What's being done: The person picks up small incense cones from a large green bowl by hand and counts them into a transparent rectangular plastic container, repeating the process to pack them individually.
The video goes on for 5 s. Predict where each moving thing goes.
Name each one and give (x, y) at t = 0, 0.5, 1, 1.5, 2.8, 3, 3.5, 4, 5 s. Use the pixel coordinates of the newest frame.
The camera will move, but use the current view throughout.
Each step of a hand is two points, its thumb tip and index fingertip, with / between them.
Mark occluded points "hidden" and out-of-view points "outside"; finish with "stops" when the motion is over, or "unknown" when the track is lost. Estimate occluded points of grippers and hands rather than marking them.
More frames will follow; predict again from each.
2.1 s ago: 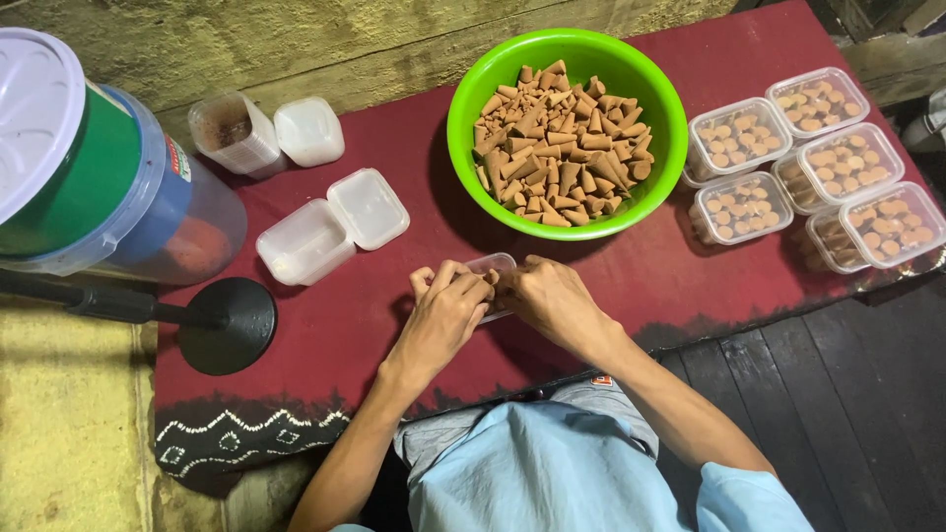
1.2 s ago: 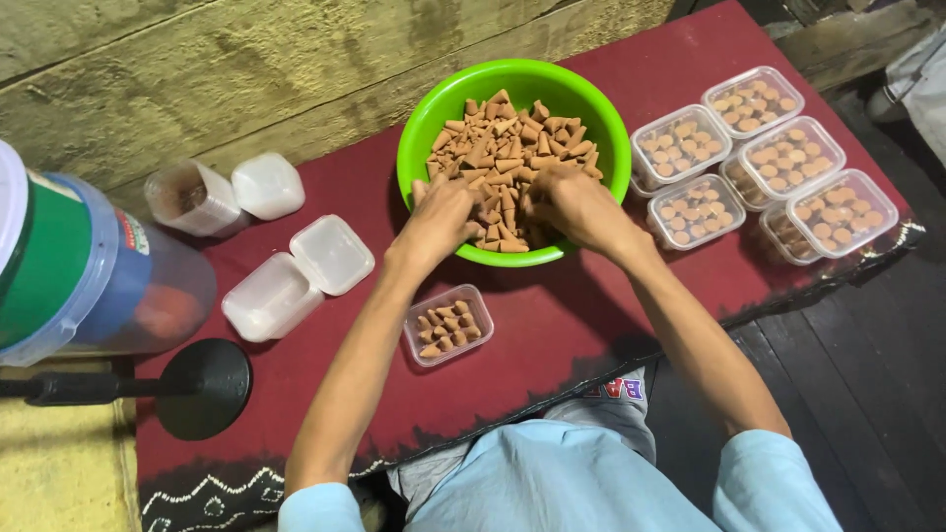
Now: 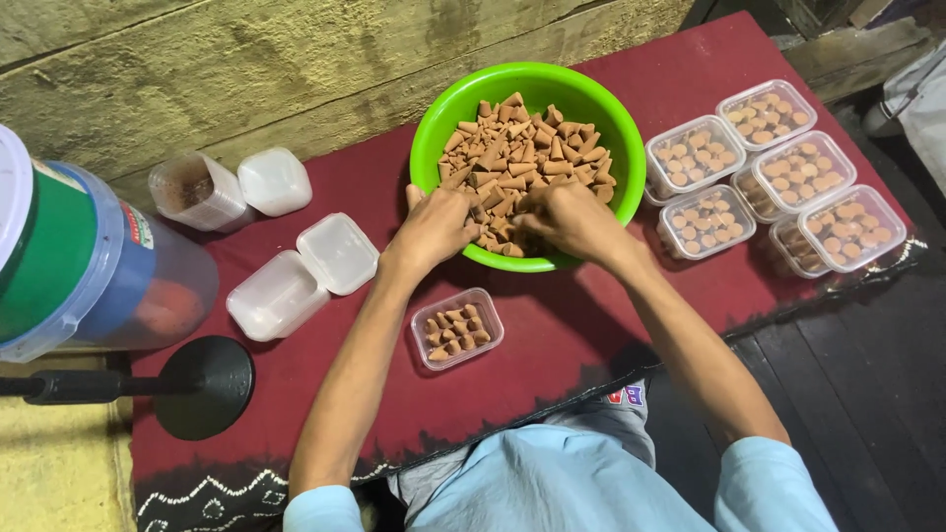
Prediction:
brown incense cone: hidden hidden hidden hidden (466, 204) (461, 202) (466, 203) (466, 212) (450, 192)
left hand: (470, 228)/(474, 231) (498, 232)/(496, 214) (506, 239)/(508, 217) (512, 229)/(513, 212) (467, 204)/(475, 188) (459, 206)/(464, 188) (457, 210)/(464, 194) (456, 217)/(464, 200) (441, 199)/(447, 183)
right hand: (520, 219)/(521, 216) (558, 216)/(564, 197) (569, 206)/(572, 176) (600, 186)/(599, 170) (556, 205)/(558, 173) (502, 247)/(503, 240) (509, 231)/(512, 222) (537, 214)/(531, 190) (483, 242)/(485, 228)

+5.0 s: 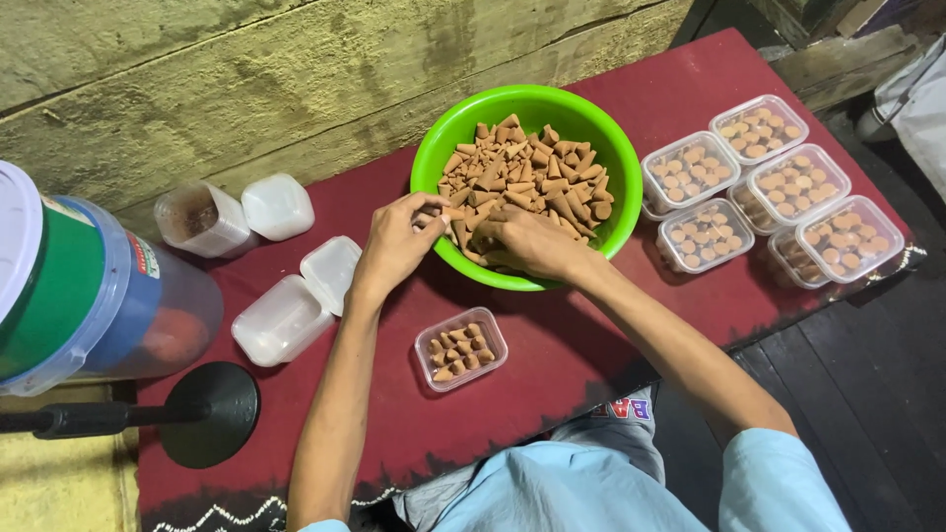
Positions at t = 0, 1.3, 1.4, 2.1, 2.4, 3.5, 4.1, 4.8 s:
brown incense cone: (452, 214) (434, 351) (434, 352) hidden hidden (443, 348) stops
left hand: (444, 221)/(449, 206) (433, 364)/(434, 347) (435, 365)/(433, 351) (432, 363)/(430, 353) (428, 362)/(431, 354) (410, 349)/(422, 339) (479, 232)/(474, 211) (486, 227)/(480, 222)
right hand: (486, 261)/(487, 248) (457, 353)/(460, 339) (454, 353)/(466, 342) (456, 354)/(462, 346) (457, 351)/(461, 349) (490, 315)/(489, 313) (513, 255)/(510, 233) (533, 215)/(531, 205)

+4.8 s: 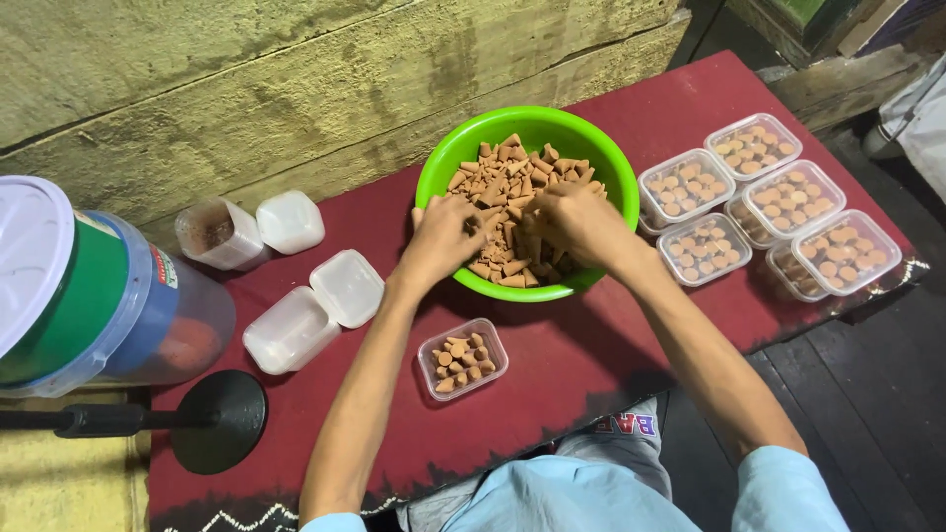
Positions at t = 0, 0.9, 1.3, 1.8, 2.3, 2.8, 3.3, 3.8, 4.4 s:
left hand: (485, 241)/(480, 236) (465, 229)/(464, 213) (464, 232)/(467, 214) (474, 251)/(475, 231) (477, 252)/(480, 234) (486, 242)/(488, 229) (488, 243)/(492, 227) (440, 217)/(453, 201) (448, 223)/(460, 206)
right hand: (531, 229)/(529, 220) (535, 219)/(530, 198) (544, 213)/(532, 199) (522, 244)/(521, 243) (525, 225)/(524, 213) (548, 218)/(536, 196) (533, 242)/(534, 227) (492, 237)/(502, 212) (520, 235)/(513, 203)

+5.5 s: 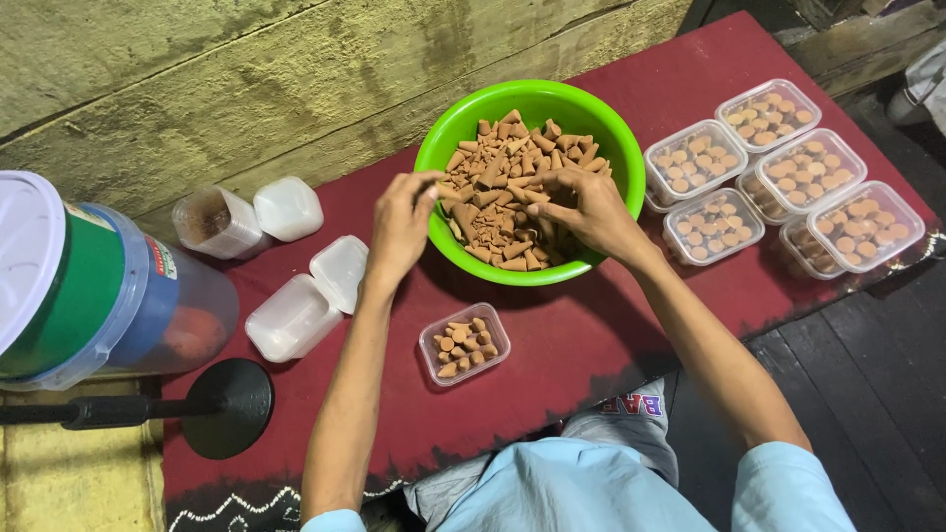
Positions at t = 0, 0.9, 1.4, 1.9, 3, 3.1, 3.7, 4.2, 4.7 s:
brown incense cone: (446, 192) (453, 172) (454, 180) (455, 187) (470, 204) (469, 202) (449, 331) (464, 339) hidden
brown incense cone: (532, 197) (530, 196) (532, 198) (534, 198) (534, 206) (535, 206) (486, 328) hidden hidden
left hand: (433, 196)/(446, 180) (436, 173)/(453, 148) (446, 200)/(461, 169) (442, 187)/(455, 166) (460, 201)/(473, 190) (458, 199)/(469, 187) (441, 339)/(447, 325) (468, 343)/(466, 334) (469, 346)/(471, 333)
right hand: (531, 209)/(528, 182) (534, 211)/(531, 192) (535, 212)/(532, 195) (535, 210)/(532, 192) (535, 217)/(531, 199) (535, 217)/(531, 198) (489, 330)/(484, 324) (494, 328)/(496, 331) (488, 323)/(496, 332)

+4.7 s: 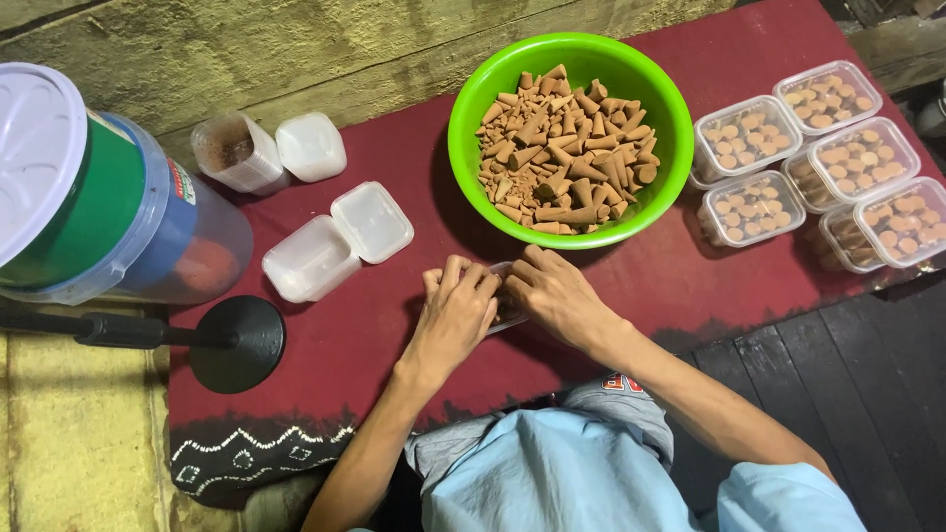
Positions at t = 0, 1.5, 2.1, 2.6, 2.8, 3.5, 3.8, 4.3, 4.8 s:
brown incense cone: hidden hidden hidden hidden hidden (485, 127) (476, 144) (458, 208) (462, 290)
left hand: (492, 304)/(496, 290) (463, 287)/(482, 276) (459, 187)/(478, 178) (496, 161)/(495, 147) (507, 155)/(503, 139) (488, 137)/(480, 122) (478, 146)/(478, 136) (462, 219)/(462, 198) (457, 298)/(465, 279)
right hand: (513, 282)/(520, 293) (530, 291)/(526, 281) (516, 180)/(509, 179) (549, 188)/(552, 173) (558, 182)/(556, 167) (551, 132)/(554, 146) (532, 134)/(531, 144) (521, 162)/(521, 144) (520, 288)/(511, 269)

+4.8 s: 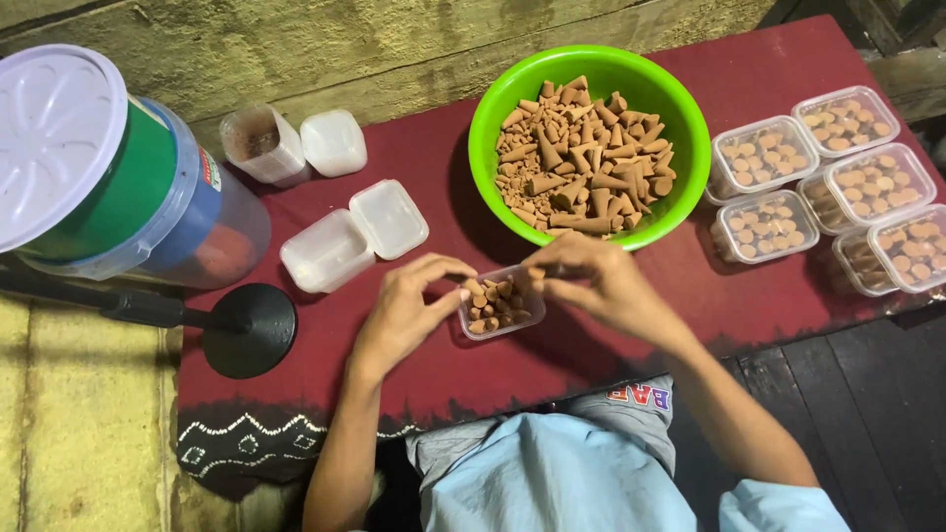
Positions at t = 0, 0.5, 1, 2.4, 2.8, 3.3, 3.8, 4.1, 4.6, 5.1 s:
brown incense cone: (473, 287) (475, 315) (478, 321) hidden hidden hidden hidden hidden hidden hidden
brown incense cone: (535, 273) (500, 296) hidden hidden hidden hidden hidden hidden hidden hidden
left hand: (468, 295)/(476, 277) (478, 325)/(482, 316) (456, 324)/(472, 320) (489, 338)/(494, 315) (491, 344)/(490, 316) (497, 330)/(496, 294) (488, 326)/(496, 297) (459, 269)/(470, 248) (511, 160)/(518, 137) (502, 141)/(503, 125)
right hand: (531, 287)/(523, 269) (505, 321)/(503, 304) (515, 315)/(515, 312) (520, 307)/(501, 288) (525, 305)/(505, 285) (532, 303)/(509, 284) (527, 307)/(509, 287) (582, 230)/(566, 217) (553, 143)/(560, 132) (572, 141)/(572, 135)

